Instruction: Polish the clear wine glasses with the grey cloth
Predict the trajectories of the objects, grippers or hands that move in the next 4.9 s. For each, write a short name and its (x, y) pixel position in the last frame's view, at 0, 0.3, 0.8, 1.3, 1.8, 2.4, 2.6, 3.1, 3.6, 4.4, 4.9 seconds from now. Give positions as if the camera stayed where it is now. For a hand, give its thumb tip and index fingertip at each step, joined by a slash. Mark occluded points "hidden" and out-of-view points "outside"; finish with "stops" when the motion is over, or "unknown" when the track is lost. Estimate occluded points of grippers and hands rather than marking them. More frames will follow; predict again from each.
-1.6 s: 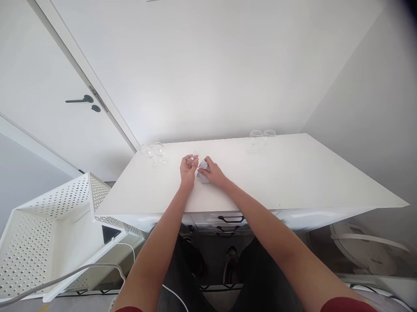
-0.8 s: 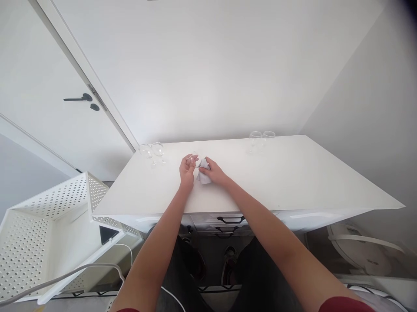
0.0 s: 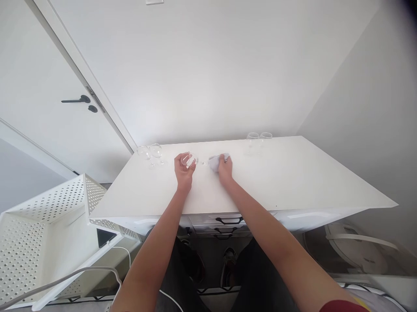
grey cloth: (217, 162) (208, 167) (221, 160) (212, 160) (217, 160) (200, 176) (200, 176) (200, 173) (247, 171) (265, 166) (266, 166)
clear wine glass: (194, 161) (195, 163) (199, 162) (197, 162) (195, 161) (192, 162) (193, 162) (197, 159) (249, 152) (266, 151) (266, 151)
left hand: (195, 164)/(186, 155) (199, 165)/(188, 156) (203, 168)/(192, 158) (202, 169)/(191, 157) (199, 164)/(187, 154) (198, 163)/(188, 153) (198, 162)/(188, 152) (195, 161)/(186, 152) (191, 162)/(191, 159) (191, 162)/(193, 164) (191, 162)/(193, 164)
right hand: (221, 154)/(219, 158) (203, 164)/(206, 162) (218, 154)/(219, 154) (206, 162)/(207, 160) (209, 159)/(214, 163) (200, 179)/(195, 177) (199, 179)/(195, 177) (202, 177)/(199, 174) (247, 175)/(245, 170) (264, 172)/(265, 169) (265, 171)/(266, 167)

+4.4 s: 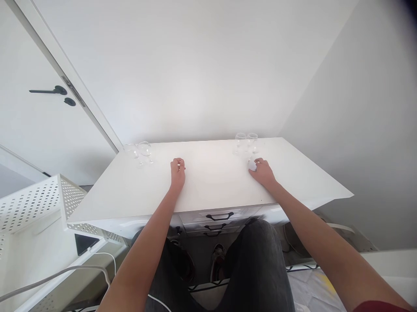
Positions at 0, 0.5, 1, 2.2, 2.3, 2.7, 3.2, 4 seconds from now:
grey cloth: (251, 165) (252, 165) (252, 165) (251, 167) (251, 166) (251, 170) (211, 150) (188, 151)
clear wine glass: (147, 153) (147, 153) (147, 153) (147, 153) (147, 153) (151, 152) (180, 147) (178, 144)
left hand: (182, 161)/(184, 163) (182, 161)/(184, 163) (181, 162)/(184, 164) (147, 163)/(148, 163) (146, 161)/(149, 161) (146, 153)/(150, 150) (181, 148)/(180, 145) (178, 147)/(178, 144)
right hand: (251, 170)/(251, 167) (251, 170)/(252, 165) (252, 169)/(253, 164) (250, 170)/(253, 172) (250, 170)/(252, 171) (253, 172)/(246, 167) (207, 153)/(210, 150) (188, 153)/(189, 151)

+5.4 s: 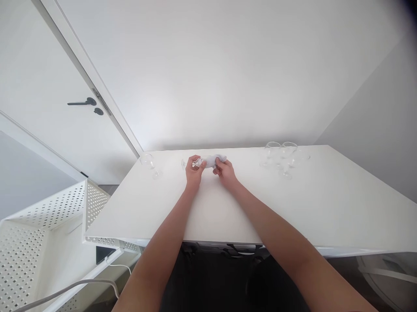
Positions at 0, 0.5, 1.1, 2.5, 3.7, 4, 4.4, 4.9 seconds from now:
grey cloth: (212, 161) (219, 154) (218, 153) (211, 158) (212, 161) (211, 164) (210, 172) (209, 168)
clear wine glass: (200, 162) (199, 160) (212, 158) (209, 161) (207, 159) (204, 158) (201, 160) (199, 161)
left hand: (204, 161)/(200, 158) (200, 159)/(197, 155) (203, 159)/(210, 161) (209, 162)/(212, 168) (207, 161)/(205, 167) (205, 160)/(203, 167) (204, 160)/(199, 159) (202, 160)/(201, 157)
right hand: (217, 157)/(217, 162) (226, 154)/(224, 155) (221, 158)/(222, 151) (208, 164)/(208, 154) (216, 157)/(211, 162) (209, 162)/(206, 159) (207, 168)/(204, 170) (201, 171)/(204, 171)

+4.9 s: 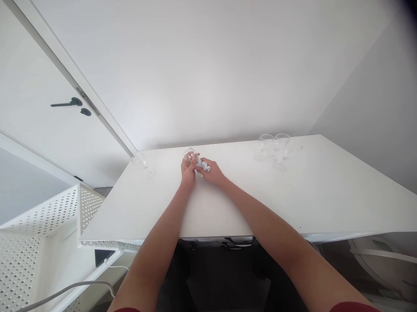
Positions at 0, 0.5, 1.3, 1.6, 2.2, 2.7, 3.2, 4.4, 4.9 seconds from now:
grey cloth: (203, 165) (203, 166) (213, 160) (213, 159) (215, 160) (218, 159) (203, 173) (266, 177) (269, 174)
clear wine glass: (192, 158) (192, 158) (199, 159) (199, 160) (200, 161) (196, 159) (192, 158) (266, 155) (271, 154)
left hand: (195, 157)/(195, 154) (195, 156)/(193, 152) (208, 164)/(195, 154) (209, 165)/(201, 154) (210, 165)/(202, 156) (202, 161)/(194, 151) (200, 159)/(190, 150) (198, 160)/(198, 162) (198, 160)/(198, 163)
right hand: (195, 168)/(198, 168) (196, 166)/(200, 167) (209, 157)/(212, 158) (211, 156)/(213, 157) (215, 152)/(214, 158) (213, 158)/(217, 163) (205, 176)/(193, 172) (266, 181)/(260, 173) (269, 179)/(267, 170)

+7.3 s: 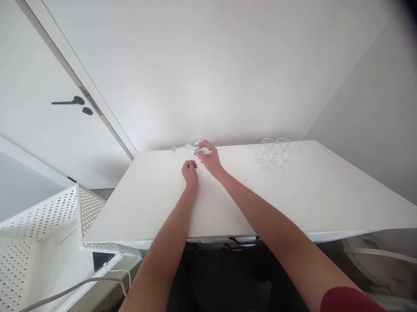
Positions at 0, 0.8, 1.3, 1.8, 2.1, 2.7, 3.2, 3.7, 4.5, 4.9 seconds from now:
grey cloth: (204, 152) (211, 168) (218, 164) (211, 165) stops
clear wine glass: (190, 145) (201, 159) (200, 160) (198, 161) (200, 160) (202, 158) (202, 158) (200, 162) stops
left hand: (191, 162)/(196, 164) (197, 157)/(195, 157) (202, 158)/(198, 157) (201, 159)/(197, 156) (206, 160)/(200, 156) (206, 161)/(201, 157) (206, 161)/(200, 157) (204, 159)/(199, 158) (199, 158)/(199, 157) (206, 161)/(203, 155)
right hand: (191, 156)/(193, 153) (206, 169)/(205, 166) (217, 159)/(220, 156) (213, 159)/(207, 162) (212, 162)/(215, 160) (214, 161)/(216, 162) (215, 161)/(218, 160) (210, 166)/(212, 168) (209, 165)/(212, 165) (214, 161)/(216, 159)

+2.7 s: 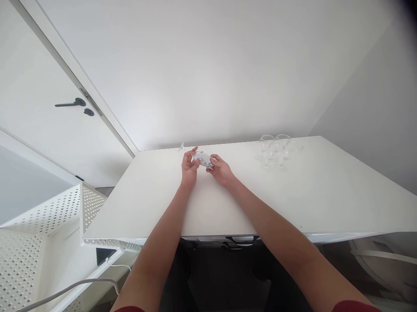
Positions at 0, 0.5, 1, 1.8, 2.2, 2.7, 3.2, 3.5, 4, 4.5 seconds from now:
grey cloth: (204, 159) (204, 158) (205, 161) (205, 161) (207, 160) (208, 162) (213, 173) (214, 172) (221, 170) (214, 154)
clear wine glass: (197, 156) (197, 156) (196, 159) (196, 159) (199, 159) (198, 162) (199, 159) (206, 159) (210, 160) (197, 151)
left hand: (201, 159)/(196, 155) (200, 159)/(195, 155) (200, 157)/(196, 155) (195, 156)/(195, 155) (202, 159)/(199, 152) (197, 155)/(195, 157) (194, 154)/(195, 156) (204, 158)/(206, 154) (212, 164)/(208, 157) (199, 156)/(203, 157)
right hand: (210, 159)/(212, 159) (210, 159)/(215, 158) (206, 164)/(209, 166) (205, 163)/(209, 162) (210, 159)/(213, 157) (211, 163)/(214, 159) (211, 154)/(209, 158) (212, 158)/(212, 157) (217, 155)/(216, 157) (221, 154)/(222, 148)

